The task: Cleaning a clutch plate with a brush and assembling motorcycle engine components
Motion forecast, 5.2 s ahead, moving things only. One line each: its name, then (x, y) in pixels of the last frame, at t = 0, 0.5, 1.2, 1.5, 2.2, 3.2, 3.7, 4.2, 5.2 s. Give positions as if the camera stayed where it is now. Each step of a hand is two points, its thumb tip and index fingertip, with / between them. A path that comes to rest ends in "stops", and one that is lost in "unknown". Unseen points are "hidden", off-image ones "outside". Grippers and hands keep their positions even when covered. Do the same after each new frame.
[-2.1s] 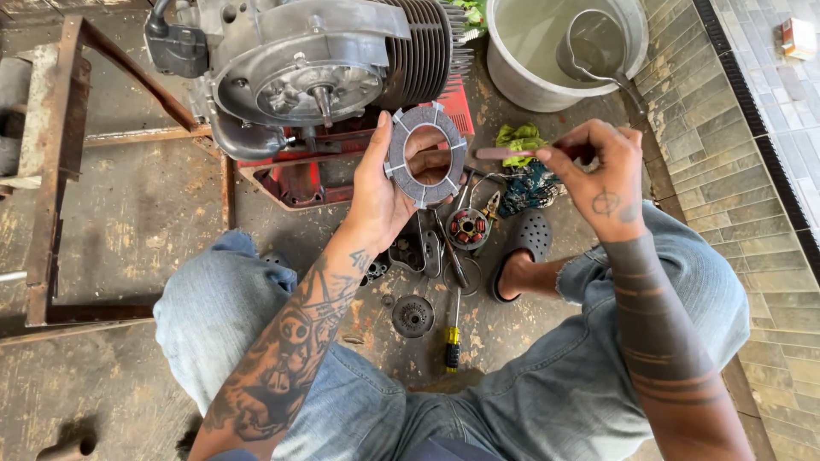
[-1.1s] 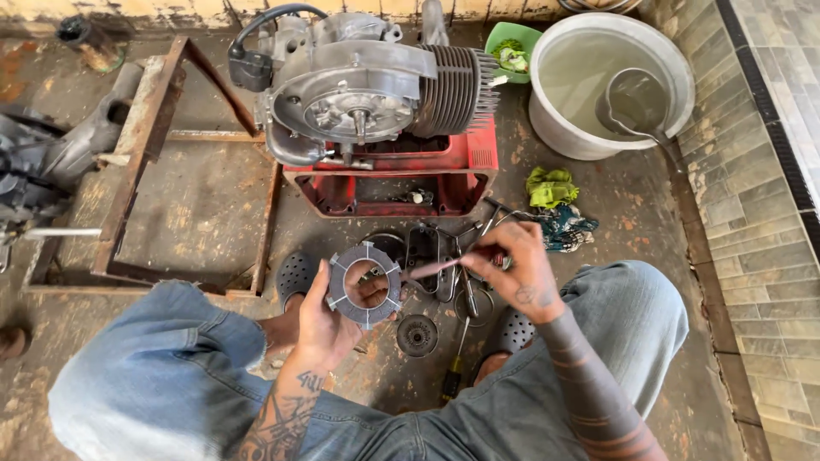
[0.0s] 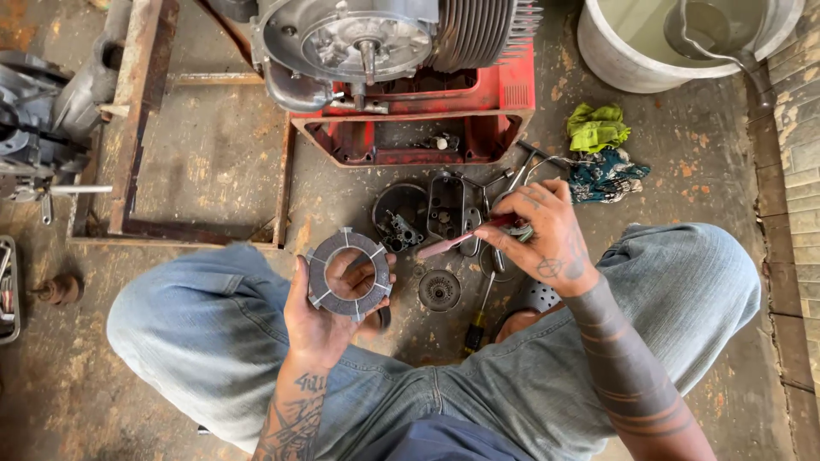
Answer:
grey ring-shaped clutch plate: (348, 273) (393, 266) (401, 251) (403, 244) (344, 207) (364, 203) (360, 220) (356, 238) (318, 279)
red-handled toothbrush: (466, 237) (437, 273) (465, 259) (458, 241) (402, 220) (495, 172) (481, 192) (467, 211) (420, 302)
left hand: (286, 257)/(363, 246) (355, 243)/(408, 243) (367, 240)/(411, 231) (370, 224)/(416, 226) (295, 193)/(348, 189) (336, 187)/(376, 188) unknown
right hand: (474, 233)/(496, 218) (439, 280)/(451, 259) (472, 263)/(480, 260) (464, 246)/(480, 238) (411, 221)/(423, 200) (499, 172)/(516, 163) (480, 232)/(495, 222) (478, 214)/(488, 215) (445, 318)/(434, 297)

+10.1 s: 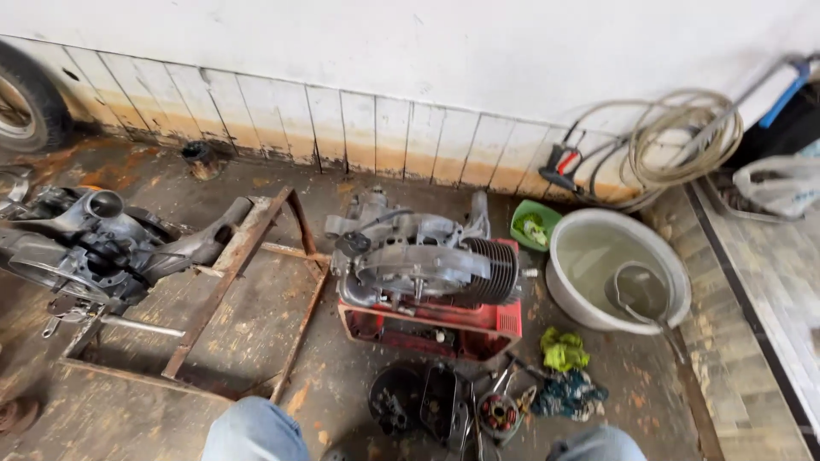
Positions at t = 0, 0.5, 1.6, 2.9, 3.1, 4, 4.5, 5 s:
grey ring-shaped clutch plate: hidden outside (464, 290) (467, 293) (483, 294) (491, 307) (484, 304) (482, 304)
red-handled toothbrush: hidden hidden (596, 363) (496, 290) (504, 301) (511, 298) (504, 299) (491, 313)
left hand: outside outside/(138, 454) (429, 264)/(479, 264) (452, 289)/(474, 267) (471, 295)/(488, 269) (479, 302)/(496, 282) (467, 301)/(493, 285) (463, 297)/(492, 299)

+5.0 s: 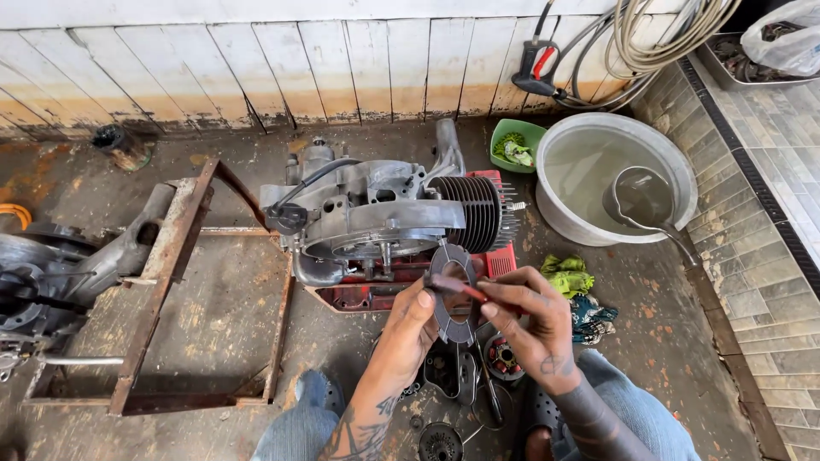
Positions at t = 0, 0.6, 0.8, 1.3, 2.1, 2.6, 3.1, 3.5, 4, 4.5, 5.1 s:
grey ring-shaped clutch plate: (454, 292) (459, 295) (460, 294) (466, 282) (460, 284) (458, 281) (459, 275) (458, 280) (455, 279) (463, 285) (465, 283)
red-handled toothbrush: (471, 292) (488, 284) (490, 282) (503, 251) (488, 278) (487, 262) (489, 254) (481, 278) (482, 269) stops
left hand: (425, 292)/(468, 280) (432, 297)/(472, 269) (432, 295)/(465, 267) (451, 285)/(474, 249) (439, 285)/(465, 249) (439, 288)/(462, 243) (444, 291)/(460, 242) (449, 297)/(457, 243) (445, 298)/(453, 240) (469, 308)/(458, 245) (471, 309)/(454, 238)
right hand: (486, 307)/(482, 285) (497, 298)/(494, 278) (496, 293)/(494, 276) (511, 267)/(509, 255) (500, 278)/(503, 270) (495, 276)/(498, 271) (497, 273)/(500, 267) (486, 286)/(491, 280) stops

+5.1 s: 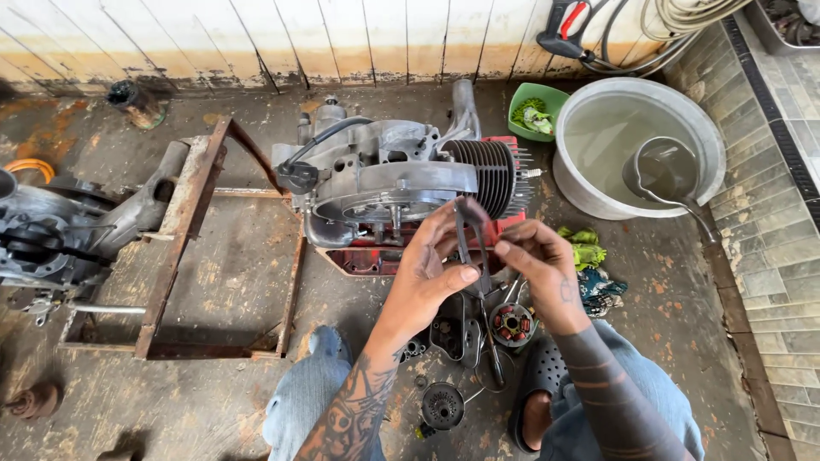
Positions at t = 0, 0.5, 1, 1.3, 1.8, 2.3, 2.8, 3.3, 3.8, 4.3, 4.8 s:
grey ring-shaped clutch plate: (471, 248) (477, 244) (473, 244) (473, 248) (461, 235) (438, 215) (393, 223) (370, 257) (360, 336) (375, 345) (400, 328)
red-handled toothbrush: (492, 233) (498, 230) (496, 243) (494, 251) (498, 256) (505, 256) (485, 284) (459, 295) (520, 379) (516, 380) (450, 330)
left hand: (476, 273)/(464, 203) (484, 273)/(469, 200) (484, 272)/(467, 200) (478, 273)/(463, 205) (484, 272)/(444, 199) (484, 262)/(400, 177) (438, 275)/(353, 196) (394, 293)/(352, 231) (345, 339)/(354, 335) (366, 347)/(368, 342) (379, 319)/(381, 318)
right hand: (498, 250)/(502, 248) (502, 246)/(510, 247) (502, 251)/(510, 255) (504, 258)/(506, 260) (508, 268)/(516, 268) (516, 271)/(522, 263) (494, 295)/(503, 285) (468, 307)/(473, 304) (526, 381)/(527, 382) (521, 382)/(517, 374) (443, 341)/(440, 333)

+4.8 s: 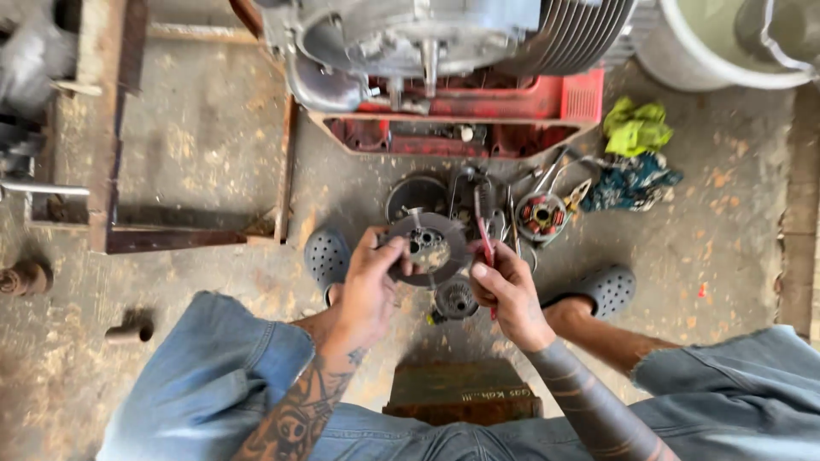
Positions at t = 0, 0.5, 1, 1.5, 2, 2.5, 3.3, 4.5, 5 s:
grey ring-shaped clutch plate: (427, 248) (483, 156) (416, 211) (374, 212) (377, 218) (402, 202) (379, 209) (406, 221) (418, 230)
red-handled toothbrush: (488, 248) (611, 149) (639, 212) (482, 247) (557, 179) (511, 245) (534, 207) (549, 228) (587, 191)
left hand: (399, 238)/(401, 233) (507, 209)/(412, 81) (333, 272)/(385, 47) (310, 278)/(306, 83) (278, 244)/(315, 86) (290, 184)/(364, 76) (272, 209)/(323, 61) (284, 210)/(422, 101) (298, 213)/(435, 118)
right hand: (479, 262)/(474, 250) (519, 208)/(548, 180) (641, 240)/(584, 191) (501, 266)/(498, 245) (554, 212)/(563, 177) (533, 250)/(538, 216) (537, 235)/(548, 202) (570, 236)/(585, 206) (592, 213)/(612, 182)

